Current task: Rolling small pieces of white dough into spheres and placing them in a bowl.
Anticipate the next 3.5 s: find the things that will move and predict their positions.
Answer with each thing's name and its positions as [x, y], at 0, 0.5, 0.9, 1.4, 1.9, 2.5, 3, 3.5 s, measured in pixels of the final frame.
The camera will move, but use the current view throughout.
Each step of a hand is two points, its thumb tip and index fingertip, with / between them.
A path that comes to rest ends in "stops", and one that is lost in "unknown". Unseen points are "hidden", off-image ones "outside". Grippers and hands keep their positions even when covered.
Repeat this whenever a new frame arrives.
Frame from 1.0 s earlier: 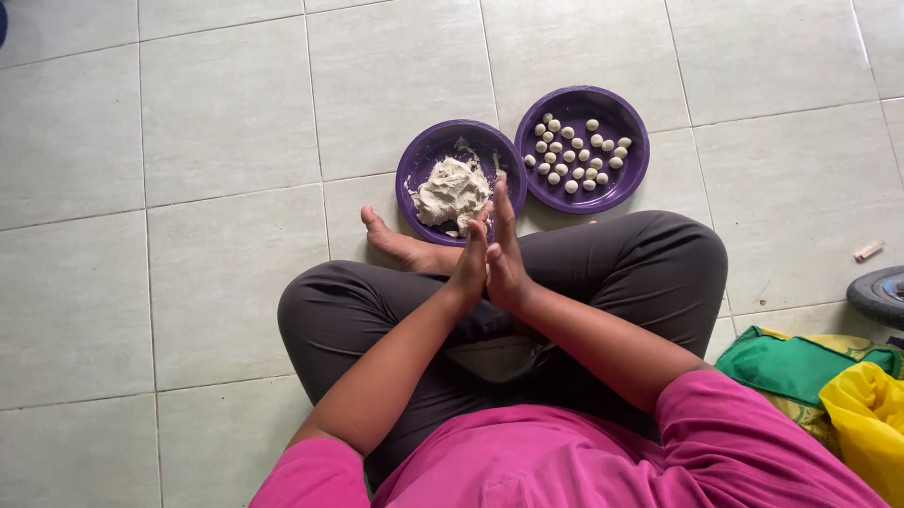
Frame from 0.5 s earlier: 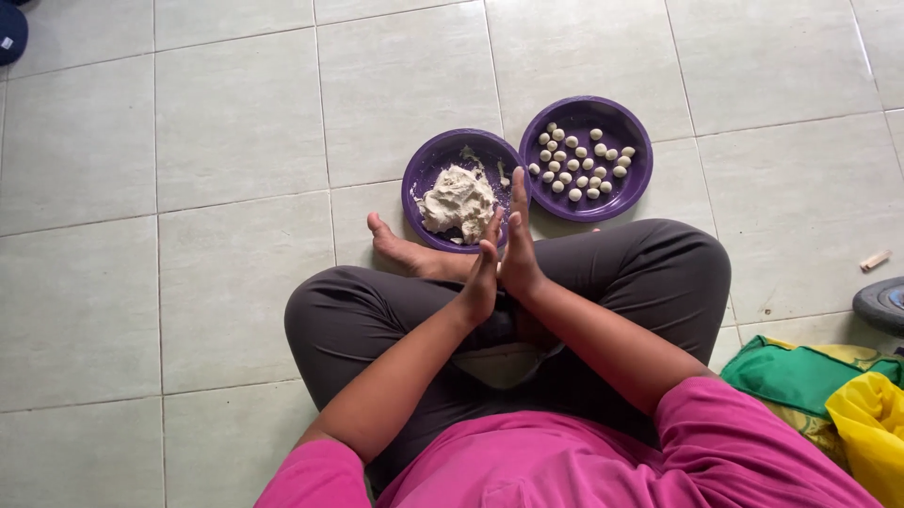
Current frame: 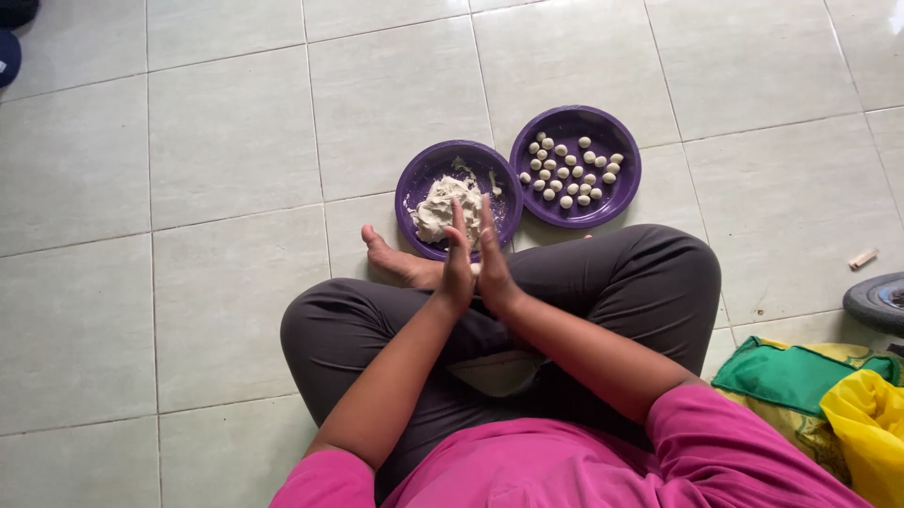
small white dough ball: [475, 268] [499, 238] [516, 217] [533, 196] [567, 106] [589, 102] stops
left hand: [444, 231]/[456, 199] [469, 231]/[479, 201] [487, 240]/[485, 211] [524, 177]/[519, 185] [522, 105]/[528, 119] [540, 110]/[532, 105] [545, 122]/[548, 116] [578, 143]/[563, 144]
right hand: [519, 208]/[518, 175] [501, 225]/[500, 188] [517, 213]/[515, 163] [581, 120]/[577, 86] [549, 101]/[543, 112] [563, 110]/[550, 101] [570, 125]/[556, 118] [568, 123]/[563, 119]

